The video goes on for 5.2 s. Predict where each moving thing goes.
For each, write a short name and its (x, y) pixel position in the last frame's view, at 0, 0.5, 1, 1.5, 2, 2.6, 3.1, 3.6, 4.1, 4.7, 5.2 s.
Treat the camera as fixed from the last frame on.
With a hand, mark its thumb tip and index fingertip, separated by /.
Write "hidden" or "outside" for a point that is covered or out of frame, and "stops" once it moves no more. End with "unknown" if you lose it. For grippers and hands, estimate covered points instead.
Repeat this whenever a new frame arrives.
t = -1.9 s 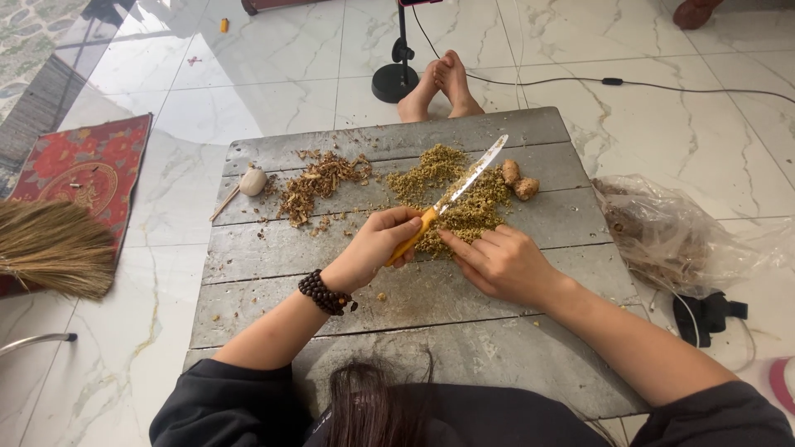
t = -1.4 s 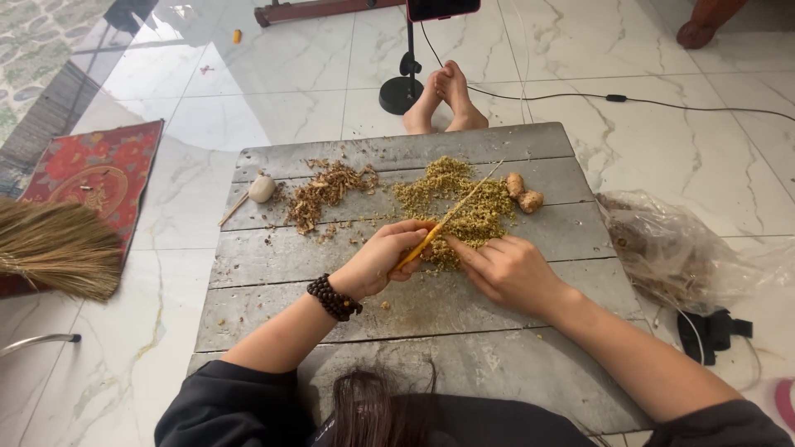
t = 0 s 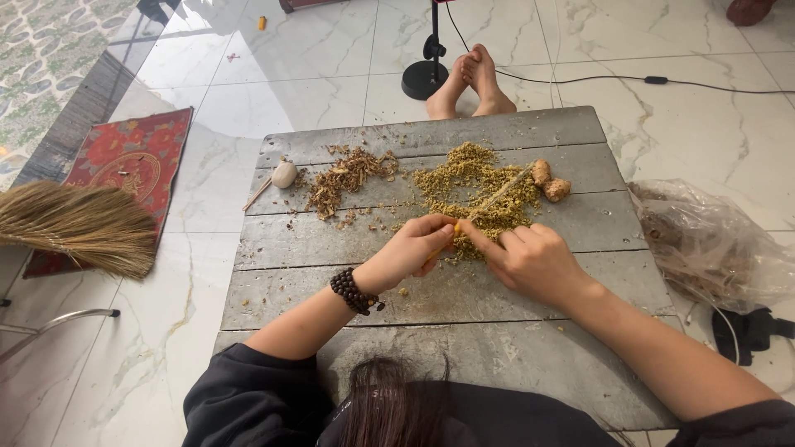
knife with yellow-orange handle: (478, 211) (477, 212) (466, 224) (439, 216) (476, 211) (468, 207) (477, 214) (478, 214) (470, 221) (432, 227) (443, 196)
left hand: (448, 227)/(460, 224) (453, 236)/(456, 216) (438, 241)/(446, 229) (402, 227)/(415, 220) (441, 229)/(453, 216) (445, 225)/(450, 210) (451, 225)/(461, 223) (446, 234)/(461, 226) (440, 233)/(455, 233) (396, 234)/(412, 242) (397, 228)/(428, 194)
right hand: (490, 252)/(461, 222) (487, 249)/(463, 213) (479, 252)/(484, 199) (476, 256)/(509, 189) (464, 277)/(458, 218) (473, 270)/(464, 226) (476, 264)/(461, 219) (485, 250)/(476, 205) (483, 254)/(467, 207) (477, 252)/(484, 191) (506, 238)/(488, 191)

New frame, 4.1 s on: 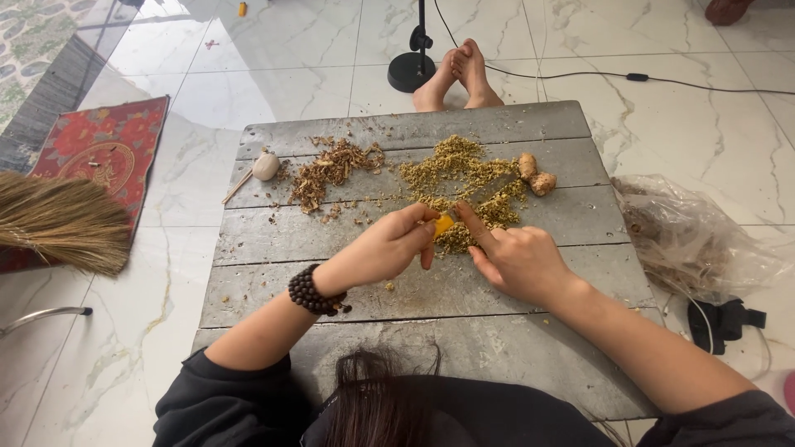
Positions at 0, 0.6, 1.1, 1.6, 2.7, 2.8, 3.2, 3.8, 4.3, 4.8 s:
knife with yellow-orange handle: (460, 215) (422, 221) (433, 188) (469, 204) (441, 198) (441, 210) (432, 198) (447, 218) (446, 244) (452, 226)
left hand: (429, 227)/(444, 227) (385, 227)/(401, 236) (386, 221)/(417, 186) (428, 236)/(453, 198) (415, 215)/(420, 204) (413, 222)/(421, 217) (407, 215)/(413, 196) (418, 227)/(425, 210) (412, 246)/(414, 232) (421, 220)/(414, 218)
right hand: (472, 248)/(456, 200) (466, 246)/(474, 185) (495, 232)/(477, 185) (539, 220)/(481, 181) (498, 216)/(521, 211) (497, 215)/(523, 214) (502, 210)/(517, 203) (502, 214)/(503, 209) (501, 243)/(511, 241) (505, 237)/(515, 235)

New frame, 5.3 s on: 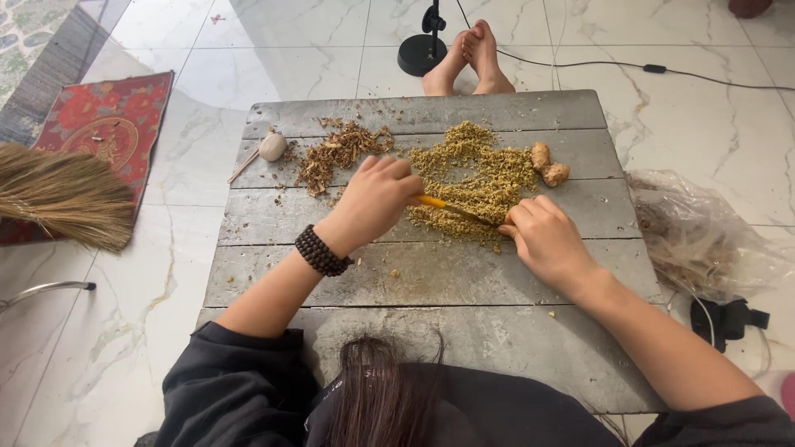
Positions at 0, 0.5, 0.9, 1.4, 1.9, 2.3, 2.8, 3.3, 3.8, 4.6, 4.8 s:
left hand: (422, 198)/(419, 192) (419, 195)/(415, 194) (422, 199)/(416, 192) (409, 202)/(411, 193) (409, 206)/(412, 200) (413, 187)/(416, 189) (412, 182)/(424, 182) (418, 179)/(427, 181) (419, 178)/(426, 179) (412, 184)/(428, 188) (420, 170)/(431, 176)
right hand: (502, 230)/(514, 229) (496, 233)/(505, 231) (510, 225)/(511, 226) (499, 235)/(503, 233) (507, 240)/(508, 243) (505, 237)/(499, 234) (503, 241)/(506, 244) stops

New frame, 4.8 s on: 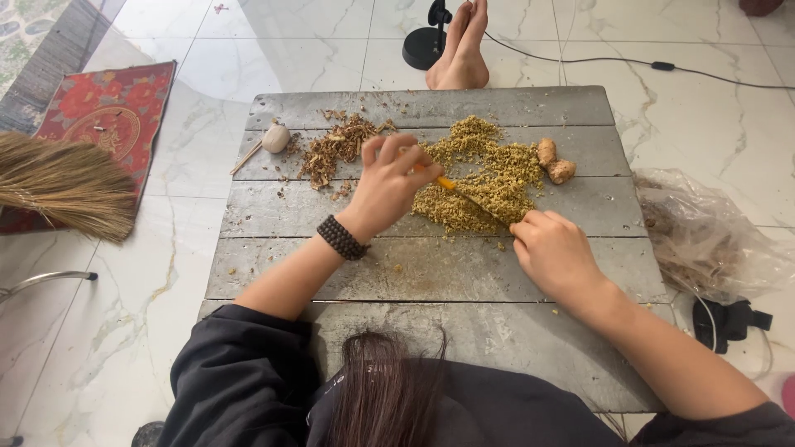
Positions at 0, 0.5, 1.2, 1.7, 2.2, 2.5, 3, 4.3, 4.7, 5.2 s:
left hand: (426, 166)/(437, 171) (431, 167)/(441, 171) (435, 177)/(440, 176) (429, 192)/(439, 196) (429, 191)/(442, 194) (429, 183)/(445, 186) (433, 184)/(448, 188) (443, 181)/(449, 180) (445, 183)/(450, 179) (434, 176)/(449, 181)
right hand: (514, 238)/(515, 239) (518, 234)/(519, 238) (546, 210)/(537, 211) (547, 213)/(538, 217) (552, 209)/(542, 212) (546, 212)/(540, 220) (530, 180)/(541, 158) (537, 178)/(543, 145) stops

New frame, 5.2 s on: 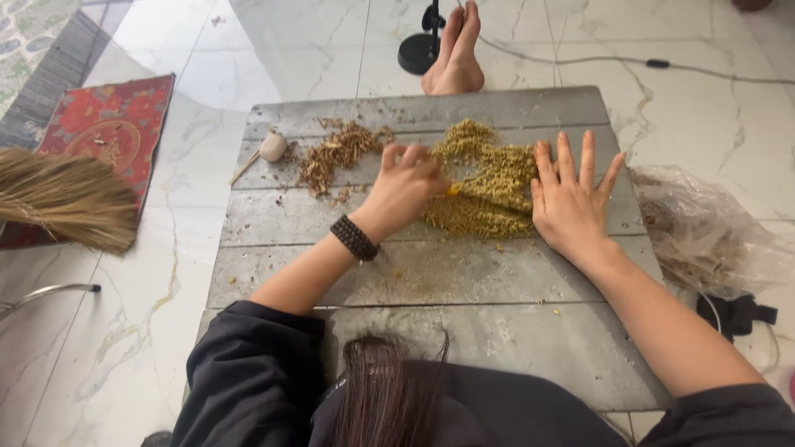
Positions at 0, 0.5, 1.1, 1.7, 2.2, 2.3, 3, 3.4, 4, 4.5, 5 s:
knife with yellow-orange handle: (467, 195) (473, 194) (469, 185) (464, 194) (475, 200) (471, 205) (459, 204) (466, 216) (469, 229) (487, 250) (474, 250)
left hand: (429, 182)/(444, 187) (446, 183)/(450, 186) (437, 173)/(449, 174) (432, 186)/(439, 185) (450, 201)/(451, 200) (449, 207)/(449, 202) (422, 205)/(434, 200) (438, 226)/(447, 215) (437, 248)/(467, 227) (456, 282)/(482, 251) (432, 279)/(465, 248)
right hand: (535, 182)/(539, 148) (535, 182)/(540, 153) (544, 174)/(556, 144) (552, 168)/(552, 132) (533, 182)/(539, 150) (535, 180)/(541, 149) (558, 179)/(547, 144) (522, 176)/(530, 148) (523, 171)/(534, 140) (533, 180)/(539, 154) (621, 191)/(639, 180)

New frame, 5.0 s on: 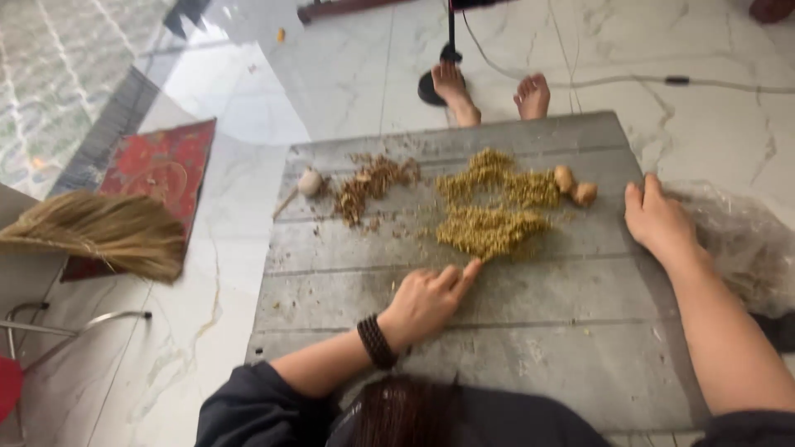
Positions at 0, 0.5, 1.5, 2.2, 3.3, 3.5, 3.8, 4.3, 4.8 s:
knife with yellow-orange handle: (486, 257) (461, 238) (460, 245) (461, 235) (483, 226) (473, 220) (474, 226) (462, 224) (457, 220)
left hand: (446, 287)/(476, 255) (440, 265)/(448, 236) (436, 272)/(448, 244) (434, 257)/(450, 230) (443, 243)/(469, 227) (440, 240)/(462, 222) (441, 248)/(466, 225) (431, 232)/(436, 227) (413, 220)/(427, 218)
right hand: (633, 190)/(652, 177) (635, 181)/(649, 179) (626, 175)/(645, 164) (620, 175)/(654, 144) (528, 168)/(529, 135) (531, 187)/(532, 179) (518, 207)/(517, 200) (519, 204)/(517, 202) (530, 207)/(515, 206)

